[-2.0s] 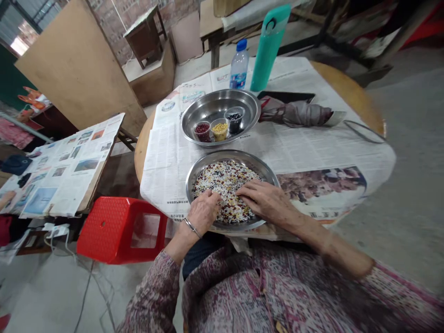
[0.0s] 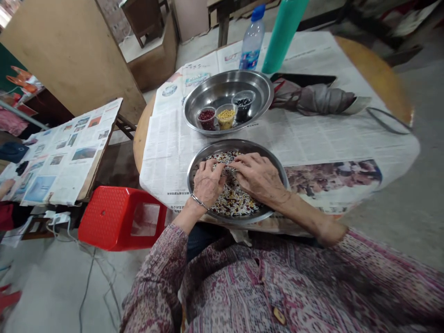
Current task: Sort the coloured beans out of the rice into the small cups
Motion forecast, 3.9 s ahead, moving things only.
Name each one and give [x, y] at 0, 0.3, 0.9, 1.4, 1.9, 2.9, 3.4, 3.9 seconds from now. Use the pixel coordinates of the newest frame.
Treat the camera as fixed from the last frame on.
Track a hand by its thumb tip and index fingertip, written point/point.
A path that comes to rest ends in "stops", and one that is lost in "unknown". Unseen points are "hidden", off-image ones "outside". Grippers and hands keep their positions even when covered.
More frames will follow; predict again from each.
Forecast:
left hand: [222, 176]/[225, 167] [221, 178]/[225, 179] [217, 185]/[218, 186] stops
right hand: [236, 171]/[229, 167] [233, 175]/[230, 177] [228, 171]/[224, 168] [223, 161]/[219, 163] [217, 164]/[214, 167] [223, 173]/[219, 174] [223, 184]/[224, 180] [222, 176]/[215, 168]

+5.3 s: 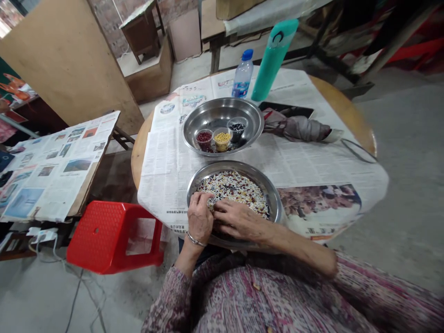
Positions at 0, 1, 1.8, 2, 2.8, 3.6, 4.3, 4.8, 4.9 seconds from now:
right hand: [216, 225]/[214, 223] [226, 207]/[219, 207] [217, 203]/[212, 199] [219, 203]/[214, 201] [223, 229]/[225, 232] [224, 231]/[221, 235] [220, 220]/[217, 220] [234, 202]/[233, 195] [231, 209]/[227, 202]

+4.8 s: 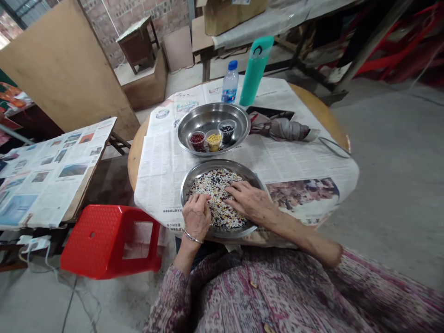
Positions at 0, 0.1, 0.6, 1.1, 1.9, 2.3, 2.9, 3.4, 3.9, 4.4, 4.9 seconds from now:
left hand: [203, 201]/[211, 200] [203, 201]/[211, 200] [203, 201]/[211, 200] [218, 208]/[214, 199] [238, 211]/[240, 201] [241, 214]/[246, 206] [230, 215]/[240, 208] [220, 212]/[225, 211] [223, 214]/[227, 214] [222, 214]/[225, 213] [215, 215]/[221, 211]
right hand: [227, 199]/[226, 193] [224, 206]/[221, 199] [221, 202]/[218, 201] [239, 194]/[227, 192] [241, 194]/[230, 193] [244, 196]/[234, 195] [242, 201]/[230, 199] [230, 225]/[228, 225] [228, 189]/[224, 186] [237, 207]/[232, 205] [221, 224]/[214, 222]

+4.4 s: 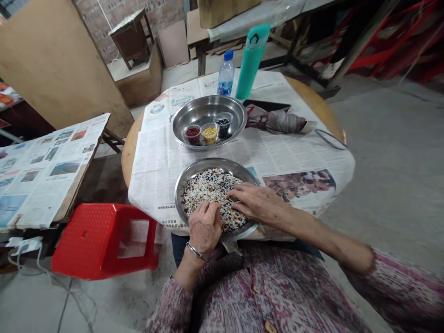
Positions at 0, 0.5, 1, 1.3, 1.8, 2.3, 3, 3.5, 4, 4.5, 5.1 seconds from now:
left hand: [218, 209]/[222, 208] [211, 210]/[217, 206] [208, 215]/[212, 208] [207, 214]/[212, 208] [208, 215]/[212, 209] [207, 215]/[212, 209] [210, 214]/[214, 209] [210, 214]/[215, 210] [209, 214]/[215, 210] [205, 194]/[200, 182] [220, 190]/[216, 178]
right hand: [233, 202]/[229, 200] [218, 219]/[210, 217] [222, 195]/[218, 194] [213, 207]/[210, 206] [221, 194]/[218, 194] [209, 216]/[204, 216] [213, 199]/[209, 198] [222, 198]/[220, 202] [226, 196]/[221, 197] [231, 195]/[227, 193] [236, 193]/[230, 192]

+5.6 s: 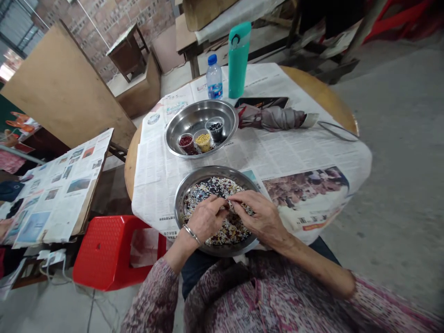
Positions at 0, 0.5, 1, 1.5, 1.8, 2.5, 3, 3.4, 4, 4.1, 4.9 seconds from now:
left hand: [225, 210]/[229, 210] [232, 231]/[238, 230] [218, 204]/[214, 193] [221, 217]/[224, 216] [217, 221]/[215, 207] [220, 222]/[218, 214] [221, 220]/[222, 215] [222, 221]/[222, 216] [219, 220]/[220, 217] [218, 219]/[221, 219] [207, 213]/[215, 214]
right hand: [235, 202]/[228, 201] [235, 203]/[227, 202] [235, 203]/[227, 202] [235, 202]/[227, 203] [234, 203]/[227, 204] [233, 204]/[226, 203] [233, 204]/[226, 204] [232, 204]/[226, 205] [232, 205]/[225, 205] [232, 205]/[225, 205] [224, 223]/[221, 225]

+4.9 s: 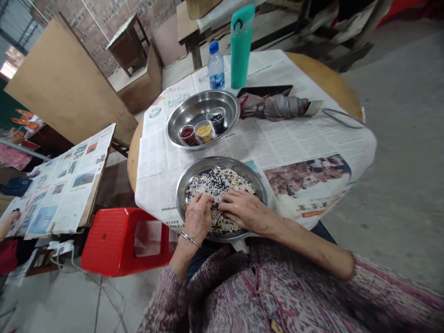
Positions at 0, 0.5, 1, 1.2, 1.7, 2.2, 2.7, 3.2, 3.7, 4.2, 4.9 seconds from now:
left hand: [208, 202]/[215, 203] [211, 207]/[215, 207] [215, 210]/[215, 207] [216, 212]/[216, 207] [215, 213]/[217, 208] [215, 212]/[218, 208] [215, 213]/[218, 208] [216, 213]/[219, 210] [216, 214]/[219, 210] [217, 214]/[220, 212] [211, 211]/[218, 212]
right hand: [224, 212]/[221, 214] [230, 197]/[226, 194] [226, 208]/[220, 207] [227, 206]/[222, 205] [225, 207]/[223, 207] [225, 207]/[223, 207] [226, 206]/[223, 207] [227, 207]/[224, 207] [227, 207]/[224, 208] [227, 207]/[225, 208] [226, 213]/[222, 213]

